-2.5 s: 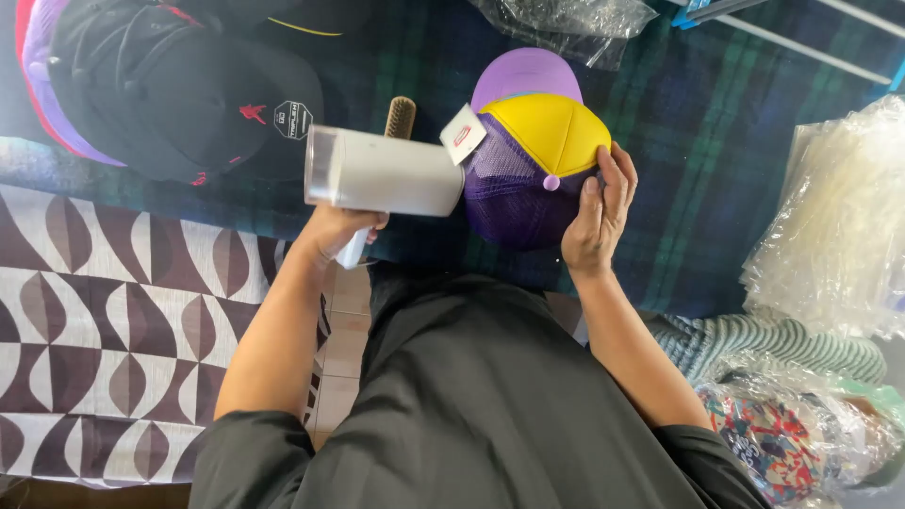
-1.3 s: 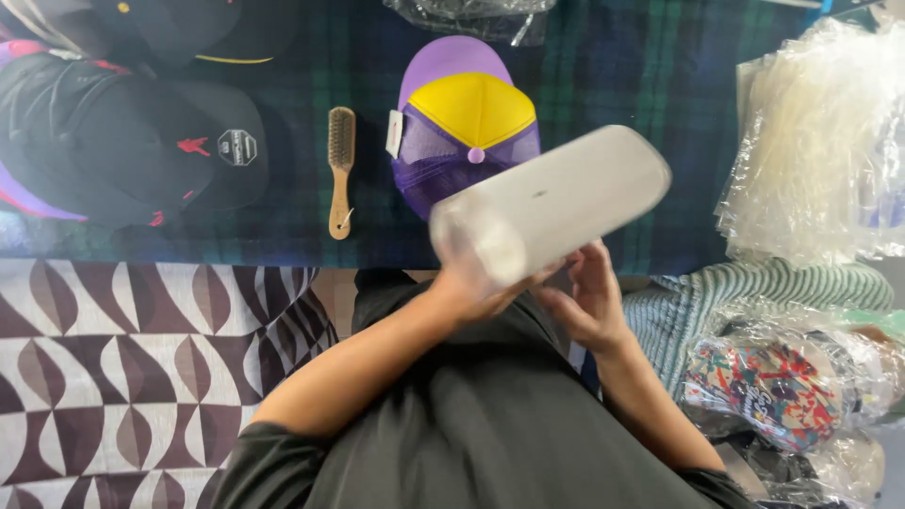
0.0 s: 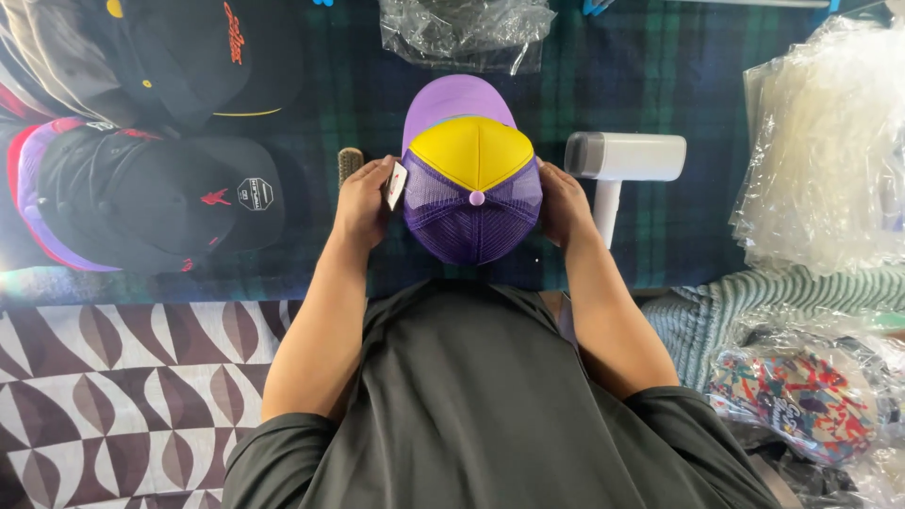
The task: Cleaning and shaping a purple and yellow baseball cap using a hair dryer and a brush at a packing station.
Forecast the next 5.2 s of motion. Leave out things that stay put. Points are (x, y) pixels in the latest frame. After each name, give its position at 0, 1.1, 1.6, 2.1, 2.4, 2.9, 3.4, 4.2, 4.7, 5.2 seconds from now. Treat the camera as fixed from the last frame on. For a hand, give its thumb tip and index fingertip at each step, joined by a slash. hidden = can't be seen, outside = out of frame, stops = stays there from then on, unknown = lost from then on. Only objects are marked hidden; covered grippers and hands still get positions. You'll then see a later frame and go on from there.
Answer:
purple and yellow baseball cap: (470, 173) (516, 203) (501, 191) (512, 208) (504, 198) (506, 203) (499, 204) (506, 173) (466, 157) (475, 213)
left hand: (393, 158)/(404, 160) (375, 206)/(394, 215) (446, 266)/(406, 197) (439, 280)/(407, 232) (437, 285)/(403, 236) (434, 285)/(399, 242) (431, 284)/(400, 241) (514, 304)/(489, 243) (392, 162)/(399, 152) (411, 228)/(405, 211)
right hand: (537, 160)/(521, 161) (614, 228)/(606, 218) (581, 214)/(579, 250) (487, 179)/(482, 164) (467, 168)/(463, 138) (491, 222)/(489, 199) (462, 233)/(454, 199) (574, 183)/(522, 136) (533, 179)/(527, 156) (532, 246)/(548, 213)

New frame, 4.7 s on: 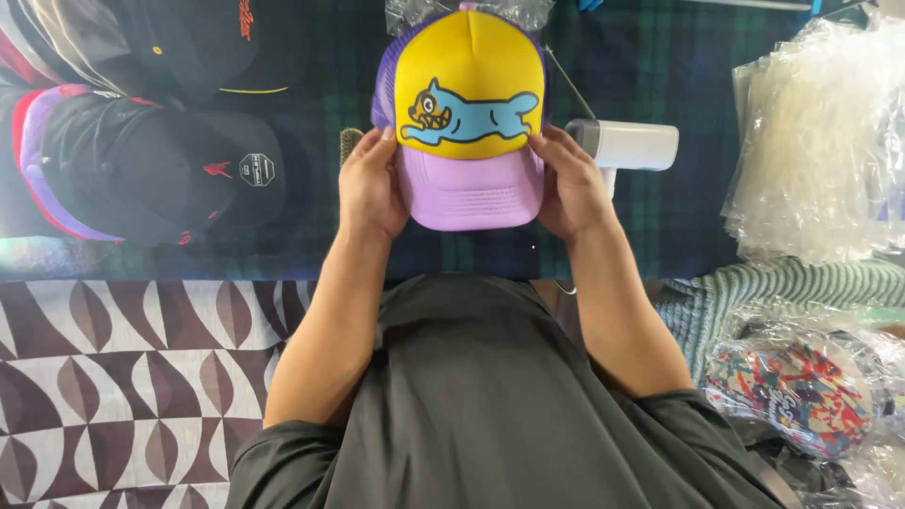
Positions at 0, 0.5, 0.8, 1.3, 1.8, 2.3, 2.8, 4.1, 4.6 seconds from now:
purple and yellow baseball cap: (467, 116) (474, 181) (470, 187) (473, 188) (470, 180) (471, 178) (472, 182) (475, 199) (472, 193)
left hand: (393, 127)/(400, 120) (410, 198)/(405, 183) (408, 210)/(397, 184) (424, 143)/(433, 115) (435, 101)/(454, 104) (407, 143)/(424, 116) (412, 124)/(436, 110) (404, 167)/(409, 141) (410, 220)/(393, 191)
right hand: (532, 139)/(525, 120) (529, 219)/(545, 188) (514, 226)/(526, 194) (567, 183)/(562, 158) (524, 130)/(505, 109) (535, 156)/(521, 126) (545, 162)/(530, 133) (540, 176)/(530, 150) (515, 226)/(526, 210)

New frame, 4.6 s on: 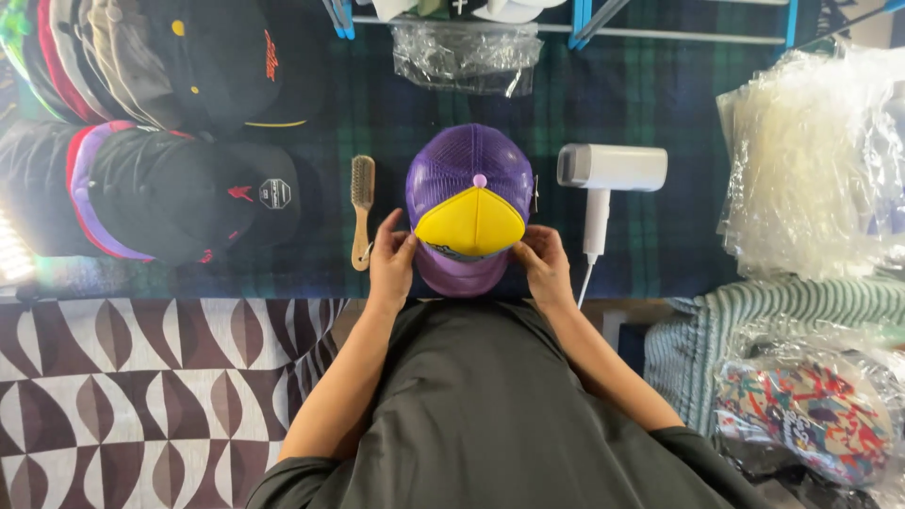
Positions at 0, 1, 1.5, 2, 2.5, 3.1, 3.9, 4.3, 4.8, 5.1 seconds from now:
white hair dryer: (611, 171) (611, 171) (630, 154) (395, 186) (401, 166) (391, 143) (382, 284) (432, 249) (460, 215) (410, 272)
left hand: (413, 236)/(397, 210) (403, 240)/(389, 221) (439, 257)/(438, 236) (407, 264)/(428, 244) (413, 216)/(384, 209) (404, 204)/(373, 193) (414, 286)/(404, 291) (439, 292)/(413, 278) (434, 272)/(411, 256) (406, 303)/(385, 282)
right hand: (512, 241)/(523, 226) (578, 233)/(614, 212) (593, 229)/(623, 195) (468, 288)/(487, 222) (482, 237)/(495, 200) (482, 239)/(495, 202) (488, 240)/(503, 203) (484, 243)/(502, 202) (500, 237)/(505, 204) (502, 238)/(506, 206)

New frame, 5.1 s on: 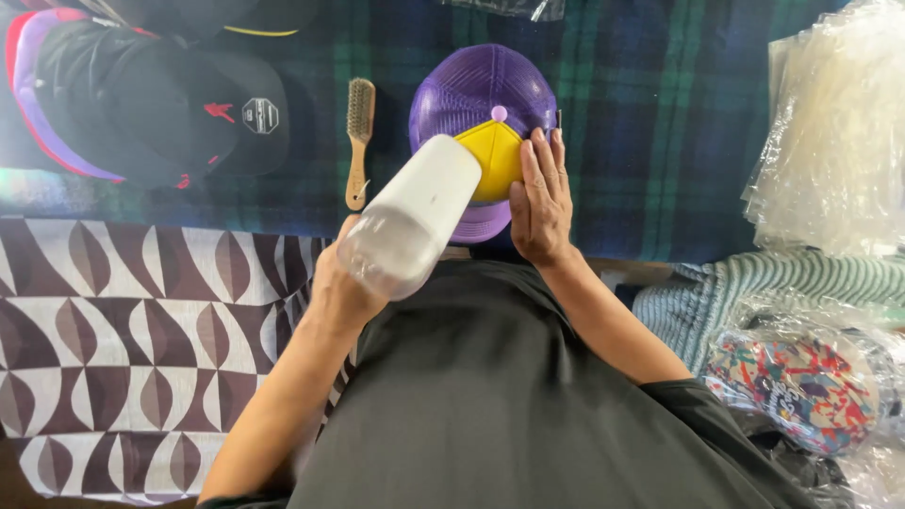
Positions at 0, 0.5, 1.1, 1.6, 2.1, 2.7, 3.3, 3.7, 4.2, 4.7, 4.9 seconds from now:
white hair dryer: (410, 216) (409, 245) (409, 252) (403, 243) (410, 248) (420, 249) (410, 242) (404, 245) (558, 184) (549, 260) (545, 197)
left hand: (404, 250)/(381, 226) (416, 264)/(395, 241) (410, 261)/(394, 245) (389, 249)/(387, 240) (381, 245)/(390, 245) (391, 250)/(391, 247) (384, 262)/(383, 247) (408, 263)/(385, 234) (511, 270)/(525, 220) (468, 97)/(477, 63) (466, 99)/(475, 64)
right hand: (515, 184)/(523, 147) (515, 184)/(522, 149) (504, 179)/(519, 144) (449, 105)/(455, 45) (451, 102)/(456, 45) (453, 101)/(457, 46) (458, 81)/(453, 43) (479, 73)/(477, 37) (512, 282)/(507, 246) (581, 272)/(535, 279) (522, 255)/(551, 235)

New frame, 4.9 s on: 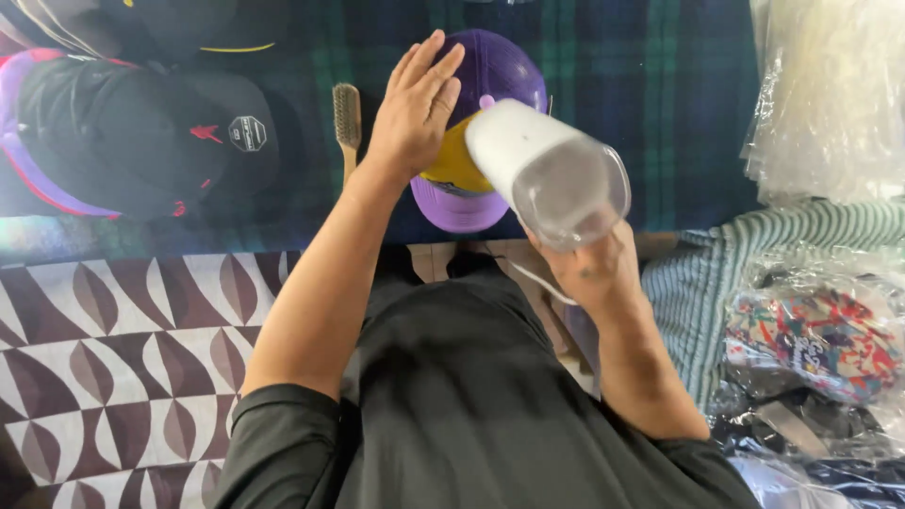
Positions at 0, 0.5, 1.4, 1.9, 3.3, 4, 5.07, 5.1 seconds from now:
white hair dryer: (546, 170) (528, 237) (436, 253) (571, 242) (565, 220) (431, 245) (562, 221) (550, 230)
left hand: (451, 79)/(456, 41) (446, 78)/(451, 40) (450, 83)/(454, 41) (446, 80)/(452, 40) (404, 201)/(413, 184) (408, 217)/(426, 214) (410, 203)/(422, 209) (410, 203)/(422, 209)
right hand: (529, 233)/(556, 208) (494, 238)/(514, 213) (482, 262)/(476, 248) (573, 257)/(584, 238) (538, 251)/(555, 233) (463, 285)/(477, 257) (547, 272)/(560, 258) (546, 270)/(560, 255)

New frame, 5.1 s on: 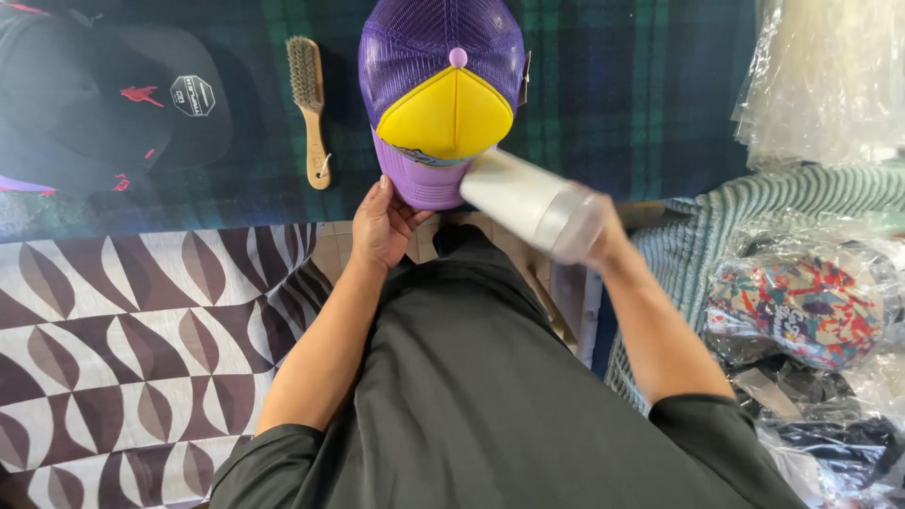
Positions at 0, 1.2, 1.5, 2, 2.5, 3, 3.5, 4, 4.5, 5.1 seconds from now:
white hair dryer: (532, 205) (526, 179) outside outside outside outside (608, 46) (586, 48) stops
left hand: (384, 176)/(397, 182) (359, 89)/(351, 52) (382, 43)/(383, 1) (376, 41)/(383, 3) (383, 33)/outside (379, 37)/outside (382, 38)/outside (365, 57)/(361, 19) (379, 136)/(375, 113) (368, 109)/(362, 69)
right hand: (528, 247)/(541, 232) (547, 235)/(588, 170) (563, 52)/(594, 22) outside (613, 30)/(615, 28) (587, 33)/(583, 48) (604, 96)/(633, 75) (587, 122)/(606, 83) (497, 143)/(500, 123) (498, 132)/(510, 65)

